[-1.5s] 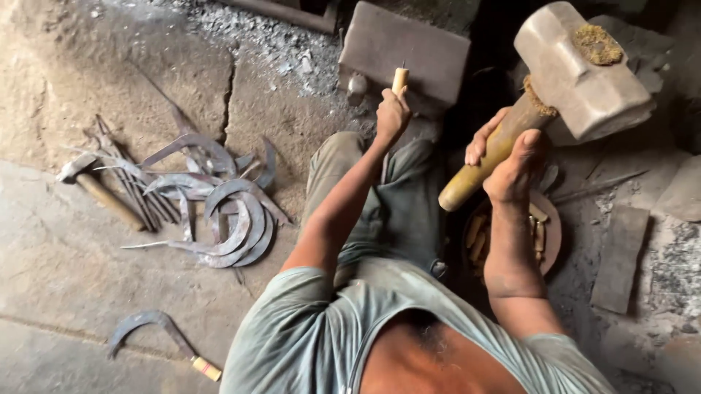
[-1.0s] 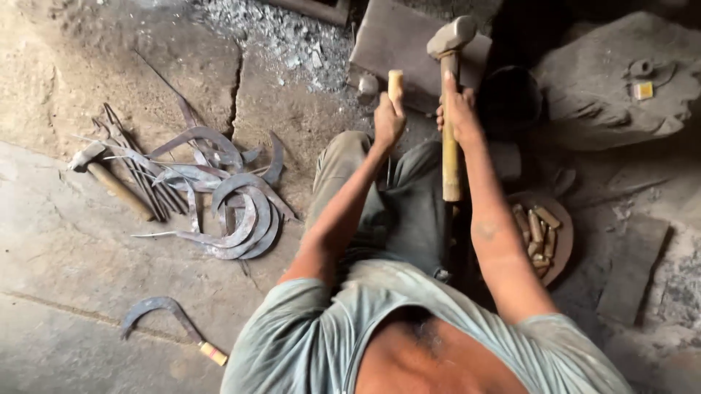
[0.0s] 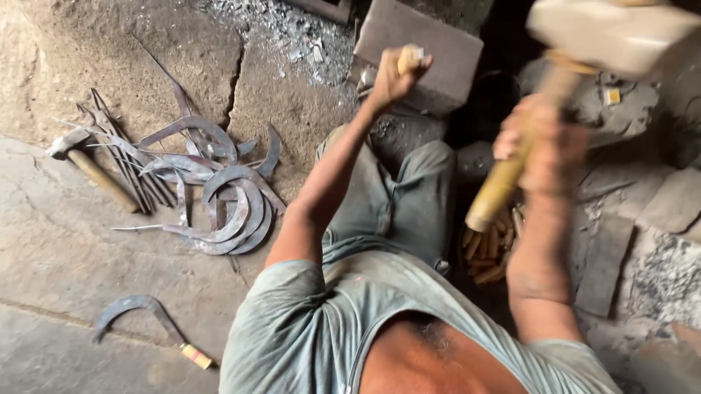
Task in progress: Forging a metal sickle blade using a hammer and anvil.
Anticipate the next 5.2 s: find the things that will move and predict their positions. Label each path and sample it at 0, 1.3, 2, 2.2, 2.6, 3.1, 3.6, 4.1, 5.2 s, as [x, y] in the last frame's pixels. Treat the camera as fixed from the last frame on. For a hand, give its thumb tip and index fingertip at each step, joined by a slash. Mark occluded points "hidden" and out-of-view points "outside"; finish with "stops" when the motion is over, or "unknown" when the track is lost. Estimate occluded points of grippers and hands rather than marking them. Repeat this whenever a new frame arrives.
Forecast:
heavy hammer with yellow wooden handle: [553, 93] [445, 102] [445, 98] [483, 73] [514, 50] [464, 55] [459, 111] [465, 110] [466, 63]
sickle with wooden handle: [403, 72] [377, 81] [365, 79] [369, 117] [374, 133] [374, 134] [352, 124] [404, 63] [428, 78]
left hand: [430, 60]/[419, 67] [396, 66]/[384, 75] [370, 60]/[366, 56] [384, 61]/[385, 73] [395, 80]/[393, 103] [394, 83]/[392, 105] [364, 37]/[365, 57] [345, 94]/[346, 90] [407, 114]/[409, 138]
right hand: [546, 105]/[523, 113] [424, 113]/[428, 109] [433, 89]/[439, 103] [487, 53]/[475, 74] [459, 36]/[453, 59] [459, 36]/[456, 58] [448, 98]/[452, 116] [452, 114]/[456, 123] [473, 65]/[487, 64]

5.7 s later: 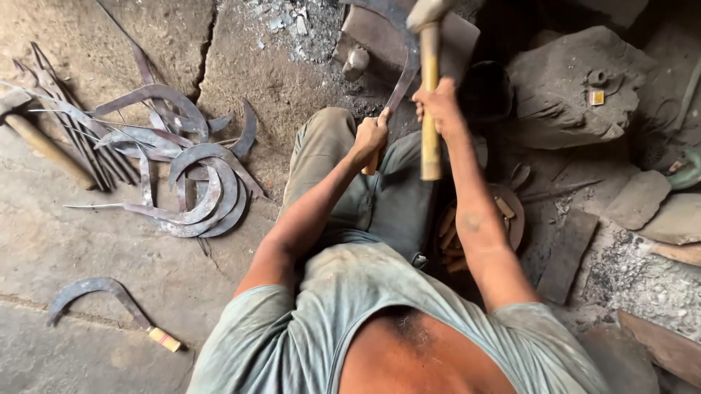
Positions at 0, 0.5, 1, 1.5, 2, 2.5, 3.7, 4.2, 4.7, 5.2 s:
heavy hammer with yellow wooden handle: [429, 68] [515, 52] [570, 56] [455, 81] [430, 91] [481, 83] [434, 78] [407, 81] [411, 90] [627, 134]
sickle with wooden handle: [410, 68] [413, 51] [410, 39] [423, 43] [412, 55] [406, 84] [415, 130] [409, 134] [411, 129] [374, 82]
left hand: [385, 109]/[384, 132] [389, 89]/[388, 118] [387, 90]/[386, 110] [396, 72]/[389, 95] [391, 97]/[388, 110] [382, 134]/[383, 153] [387, 152]/[378, 179] [387, 154]/[374, 181] [386, 155]/[376, 179] [385, 135]/[379, 137]
right hand: [428, 80]/[433, 81] [468, 84]/[484, 82] [506, 84]/[525, 77] [428, 109]/[435, 109] [426, 111]/[433, 114] [451, 118]/[461, 118] [411, 105]/[420, 105] [399, 114]/[405, 111] [398, 129]/[405, 124] [558, 117]/[593, 112]

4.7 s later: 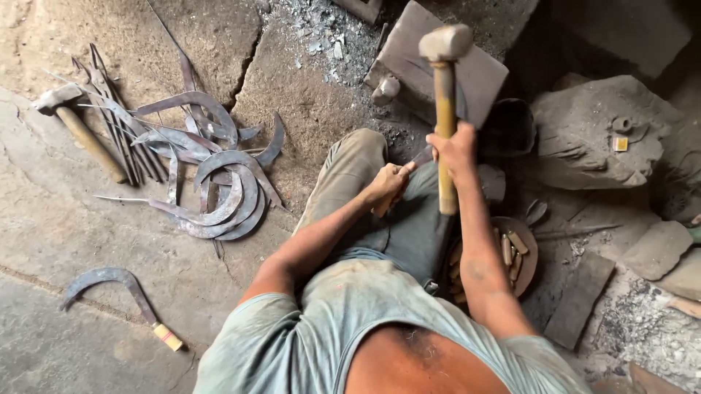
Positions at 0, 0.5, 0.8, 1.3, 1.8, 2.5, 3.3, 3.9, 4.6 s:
heavy hammer with yellow wooden handle: [445, 101] [675, 151] [507, 88] [483, 124] [700, 116] [593, 54] [458, 82] [468, 109] [481, 109]
sickle with wooden handle: [440, 140] [410, 91] [407, 93] [406, 65] [435, 90] [443, 102] [449, 129] [259, 101] [129, 311]
left hand: [414, 164]/[402, 186] [415, 143]/[409, 146] [406, 138]/[404, 162] [390, 123]/[386, 142] [407, 130]/[404, 153] [406, 144]/[400, 169] [416, 155]/[400, 180] [298, 151]/[304, 170] [154, 312]/[142, 330]
right hand: [429, 138]/[437, 134] [601, 130]/[639, 127] [468, 110]/[483, 109] [462, 142]/[471, 146] [633, 78]/[658, 80] [521, 71]/[527, 76] [440, 113]/[450, 109] [447, 135]/[456, 132] [464, 134]/[478, 128]

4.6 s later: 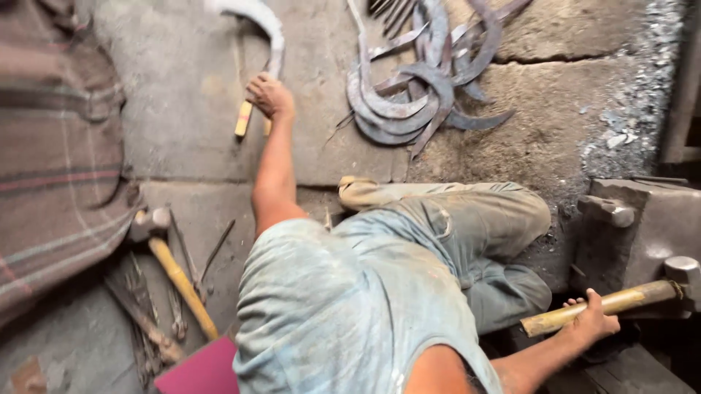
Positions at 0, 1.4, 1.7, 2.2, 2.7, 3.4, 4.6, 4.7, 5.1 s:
heavy hammer with yellow wooden handle: [630, 298] [640, 299] [601, 281] [613, 298] outside outside [693, 306] [683, 302] outside
sickle with wooden handle: [276, 53] [297, 46] stops
curved sickle blade without handle: [442, 88] [463, 48] [600, 51] [642, 205] [646, 202] [643, 242] [623, 240] [625, 236] [639, 243]
left hand: [281, 75]/[263, 72] [456, 28]/[458, 31] [573, 21]/[564, 31] [612, 197]/[605, 205] [617, 191]/[605, 194] [615, 230]/[654, 248] [591, 228]/[629, 246] [591, 227]/[630, 245] [608, 230]/[649, 250]
right hand: [592, 290]/[602, 301] [605, 287]/[600, 291] [579, 274]/[570, 279] [599, 283]/[595, 288] outside [680, 345]/[689, 363] outside [697, 321]/[689, 332] outside

